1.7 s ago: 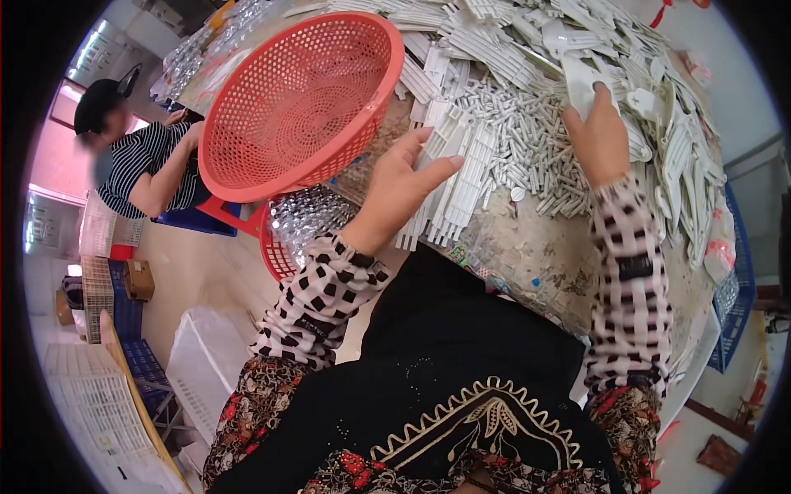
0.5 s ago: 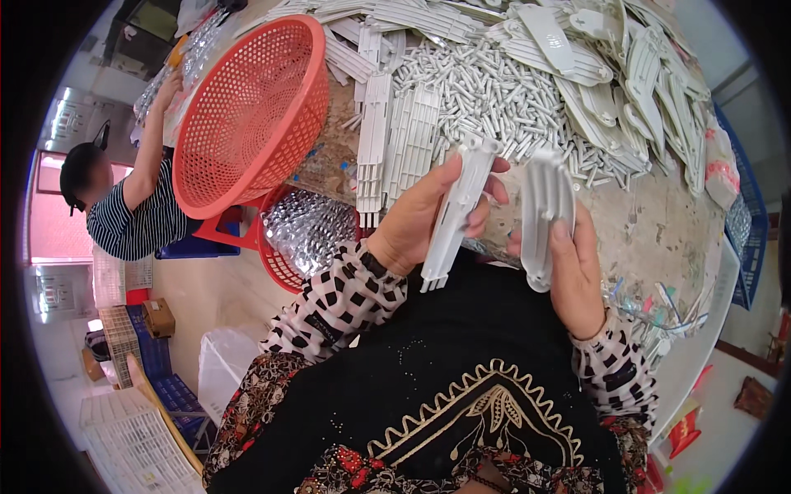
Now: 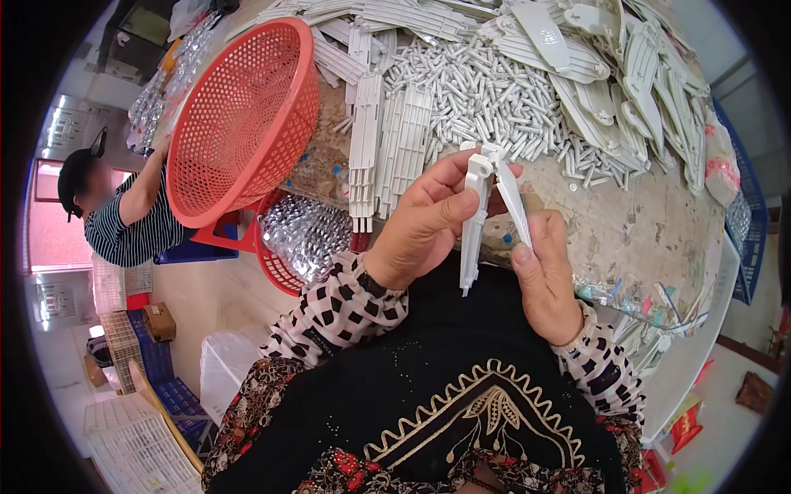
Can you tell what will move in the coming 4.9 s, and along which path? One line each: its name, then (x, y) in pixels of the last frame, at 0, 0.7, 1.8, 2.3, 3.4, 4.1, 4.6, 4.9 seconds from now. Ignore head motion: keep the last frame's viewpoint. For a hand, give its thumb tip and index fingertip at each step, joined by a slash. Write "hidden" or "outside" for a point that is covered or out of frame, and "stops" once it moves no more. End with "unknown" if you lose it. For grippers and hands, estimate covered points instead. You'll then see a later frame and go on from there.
white ribbed plastic bar: (473, 222) (470, 225) (452, 212) (482, 191) (485, 199) (534, 302) hidden hidden
white curved plastic cover: (513, 206) (491, 217) (458, 221) (484, 199) (486, 203) (556, 228) hidden hidden
small white plastic pin: hidden hidden hidden (500, 170) hidden (557, 142) hidden hidden
left hand: (475, 189)/(493, 149) (490, 185)/(497, 169) (461, 238)/(448, 222) (463, 217)/(457, 205) (464, 220)/(463, 203) (582, 200)/(579, 181) (600, 275)/(594, 286) (583, 268)/(579, 285)
right hand: (519, 246)/(515, 206) (478, 252)/(499, 194) (515, 156)/(509, 154) (516, 165)/(511, 152) (445, 127)/(460, 136) (546, 278)/(531, 264) (709, 361)/(706, 348) unknown

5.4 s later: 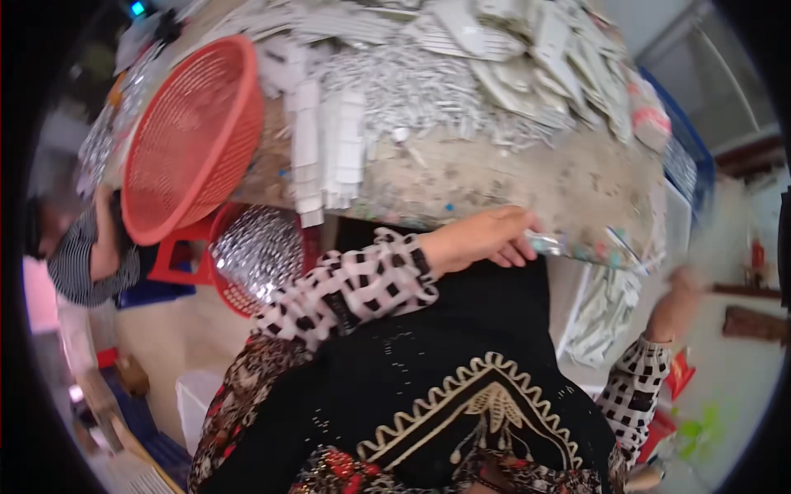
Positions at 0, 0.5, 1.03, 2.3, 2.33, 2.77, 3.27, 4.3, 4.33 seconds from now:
white ribbed plastic bar: (349, 148) (349, 148) (349, 114) (407, 174) (409, 172) (407, 179) (422, 182) (409, 211) (406, 211)
white curved plastic cover: hidden hidden (449, 20) (445, 178) (446, 178) (465, 163) (463, 176) (424, 205) (422, 205)
left hand: (526, 215)/(531, 232) (352, 134)/(336, 128) (357, 136)/(328, 124) (440, 172)/(431, 131) (440, 168)/(429, 130) (397, 133)/(433, 140) (415, 152)/(432, 131) (422, 181)/(434, 169) (421, 179)/(431, 165)
right hand: (684, 282)/(684, 275) (666, 278)/(681, 272) (454, 36)/(464, 26) (450, 211)/(445, 151) (443, 217)/(439, 153) (453, 195)/(462, 139) (450, 207)/(454, 153) (429, 216)/(433, 169) (428, 213)/(432, 166)

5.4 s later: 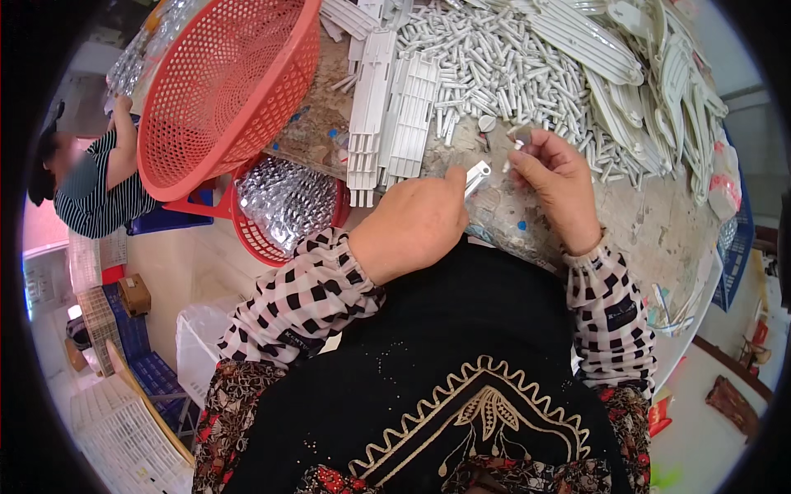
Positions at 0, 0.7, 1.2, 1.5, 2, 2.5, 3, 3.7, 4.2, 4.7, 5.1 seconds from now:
white ribbed plastic bar: (472, 177) (479, 176) (475, 183) (440, 205) hidden hidden hidden hidden hidden hidden hidden
white curved plastic cover: (475, 185) (480, 185) (468, 196) (460, 203) (690, 320) hidden hidden hidden hidden hidden hidden
small white plastic pin: (515, 151) (502, 140) (490, 132) (483, 127) (727, 260) hidden hidden hidden hidden hidden hidden
white ribbed plastic bar: (413, 117) (413, 117) (413, 117) (413, 117) (413, 117) (413, 117) (413, 117) (413, 117) (413, 117) (413, 117) (365, 112)
white curved plastic cover: hidden hidden hidden hidden hidden hidden hidden (698, 115) (706, 285) (553, 309) (533, 289)
left hand: (457, 206)/(447, 191) (461, 207)/(452, 191) (458, 208)/(452, 189) (479, 183)/(479, 157) (618, 290)/(612, 270) (581, 289)/(577, 299) (549, 256)/(557, 271) (433, 236)/(456, 217) (585, 243)/(592, 251) (550, 242)/(560, 231) (385, 109)/(349, 84)
right hand: (511, 154)/(511, 141) (496, 172)/(500, 156) (438, 107)/(457, 113) (537, 140)/(521, 136) (655, 375)/(659, 366) unknown

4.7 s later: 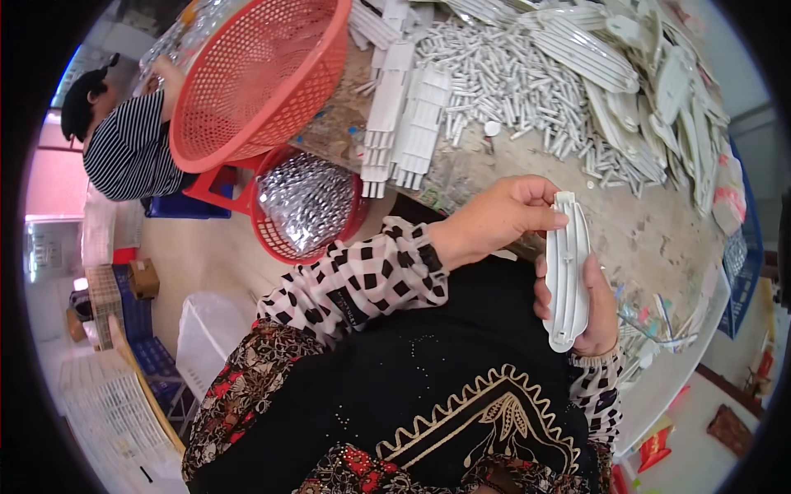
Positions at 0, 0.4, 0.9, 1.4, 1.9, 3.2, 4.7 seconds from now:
white ribbed plastic bar: (423, 123) (423, 116) (492, 179) (512, 212) (514, 216) (490, 211) (497, 175)
white curved plastic cover: (566, 272) (549, 258) (587, 188) (579, 226) (548, 220) (508, 216) (497, 183)
left hand: (561, 216)/(567, 211) (430, 117)/(404, 93) (485, 188)/(490, 131) (526, 165)/(553, 189) (529, 179)/(544, 168) (532, 188)/(536, 182) (473, 203)/(467, 186)
right hand: (594, 250)/(560, 233) (564, 244)/(541, 220) (572, 182)/(579, 149) (555, 245)/(587, 190) (527, 246)/(562, 188) (522, 232)/(547, 180) (522, 159)/(522, 148)

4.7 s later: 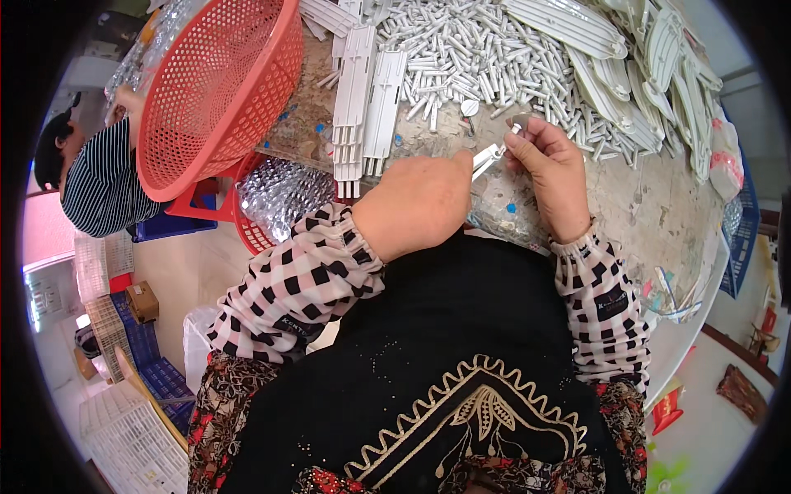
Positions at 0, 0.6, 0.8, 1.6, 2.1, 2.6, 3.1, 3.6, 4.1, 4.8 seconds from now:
white ribbed plastic bar: (482, 158) (475, 161) (480, 157) (581, 307) hidden hidden hidden hidden hidden hidden
white curved plastic cover: (483, 167) (477, 170) (481, 166) (615, 232) (740, 292) (767, 365) hidden hidden hidden hidden
small white plastic pin: (513, 132) (500, 147) (528, 146) (633, 152) hidden hidden hidden hidden hidden hidden
white ribbed plastic bar: (353, 86) (353, 86) (353, 86) (353, 86) (353, 86) (353, 86) (353, 86) (353, 86) (351, 79) (425, 125)
left hand: (458, 192)/(449, 173) (458, 193)/(450, 173) (452, 190)/(446, 176) (637, 216)/(625, 199) (619, 249)/(606, 272) (582, 228)/(577, 257) (511, 212)/(522, 230) (360, 139)/(358, 124) (362, 81)/(343, 72) (433, 112)/(458, 100)
right hand: (508, 137)/(507, 125) (498, 142)/(497, 123) (460, 76)/(461, 58) (589, 288)/(582, 271) (710, 332)/(703, 329) (740, 368)/(728, 362) (697, 301)/(707, 295) (704, 164)/(706, 164) (655, 254)/(674, 244) (660, 228)/(685, 220)

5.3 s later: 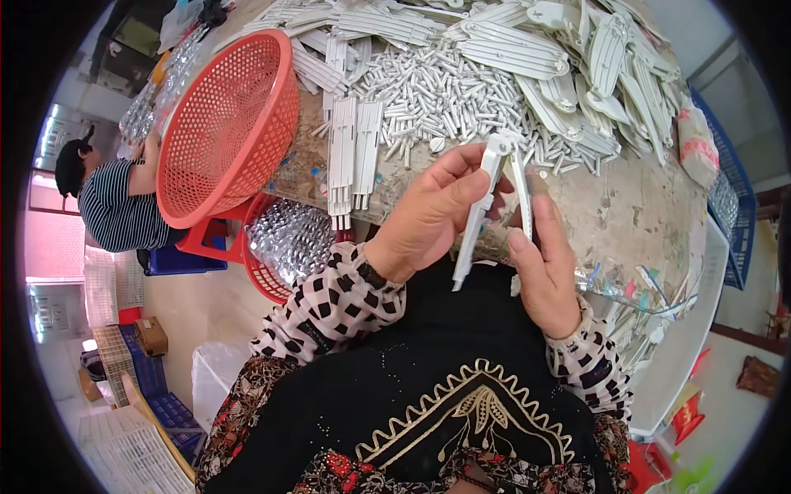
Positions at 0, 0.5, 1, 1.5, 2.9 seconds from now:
white ribbed plastic bar: (480, 212) (461, 211) (437, 214) (414, 226) (467, 189)
white curved plastic cover: (523, 204) (507, 217) (452, 209) (407, 258) (468, 197)
left hand: (478, 171)/(496, 152) (478, 187)/(493, 151) (440, 173)/(453, 173) (424, 245)/(428, 227) (451, 212)/(444, 206)
right hand: (514, 236)/(527, 175) (500, 245)/(497, 204) (444, 225)/(454, 187) (439, 222)/(440, 210) (487, 185)/(490, 181)

